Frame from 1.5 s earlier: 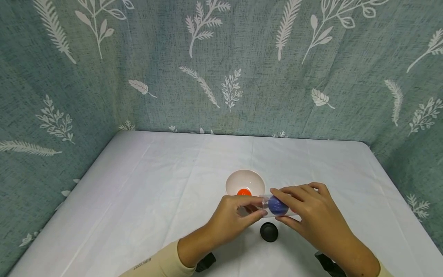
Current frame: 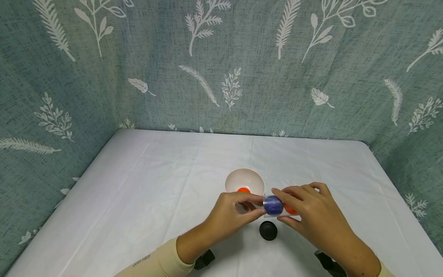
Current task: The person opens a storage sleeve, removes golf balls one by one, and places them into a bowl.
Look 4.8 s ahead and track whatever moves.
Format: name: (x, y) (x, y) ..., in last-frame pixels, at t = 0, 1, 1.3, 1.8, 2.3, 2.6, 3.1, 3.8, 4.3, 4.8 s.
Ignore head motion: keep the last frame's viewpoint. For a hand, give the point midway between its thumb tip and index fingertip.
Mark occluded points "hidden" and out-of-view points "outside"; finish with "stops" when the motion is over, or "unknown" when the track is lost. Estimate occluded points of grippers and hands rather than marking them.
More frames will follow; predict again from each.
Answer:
blue golf ball: (273, 205) (273, 204) (272, 203) (270, 203) (268, 202) (268, 202) (266, 202) (266, 201) (264, 201) (262, 200)
orange golf ball: (292, 208) (291, 206) (291, 206) (290, 204) (288, 203) (287, 203) (286, 202) (286, 201) (284, 201) (282, 199)

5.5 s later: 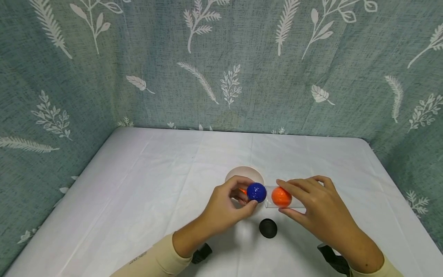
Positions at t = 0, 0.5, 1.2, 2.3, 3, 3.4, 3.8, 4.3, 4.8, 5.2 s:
blue golf ball: (256, 192) (250, 185) (250, 177) (255, 187) stops
left hand: (250, 193) (244, 186) (243, 178) (249, 187) (247, 188) (247, 185) (252, 186) (259, 196) (262, 198) (262, 200)

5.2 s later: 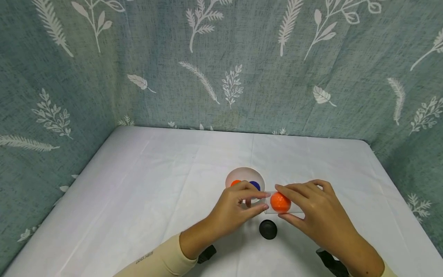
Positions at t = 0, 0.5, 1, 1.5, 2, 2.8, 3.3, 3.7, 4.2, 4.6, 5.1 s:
orange golf ball: (280, 202) (278, 203) (276, 203) (275, 202) (273, 202) (270, 202) stops

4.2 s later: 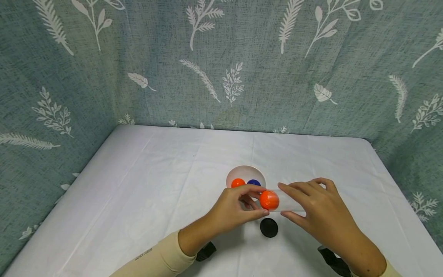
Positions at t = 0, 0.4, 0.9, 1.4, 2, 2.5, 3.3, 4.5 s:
clear plastic tube: (296, 201) (296, 200) (296, 199) (297, 196) (294, 194) (292, 191) (293, 190) (291, 185)
orange golf ball: (269, 200) (268, 200) (267, 199) (262, 194) (251, 182) (250, 188) (249, 194) (248, 194)
left hand: (261, 201) (261, 201) (260, 200) (256, 195) (244, 183) (244, 190) (242, 193) (240, 185)
right hand: (275, 200) (274, 200) (274, 198) (276, 196) (275, 193) (275, 188) (276, 188) (282, 179)

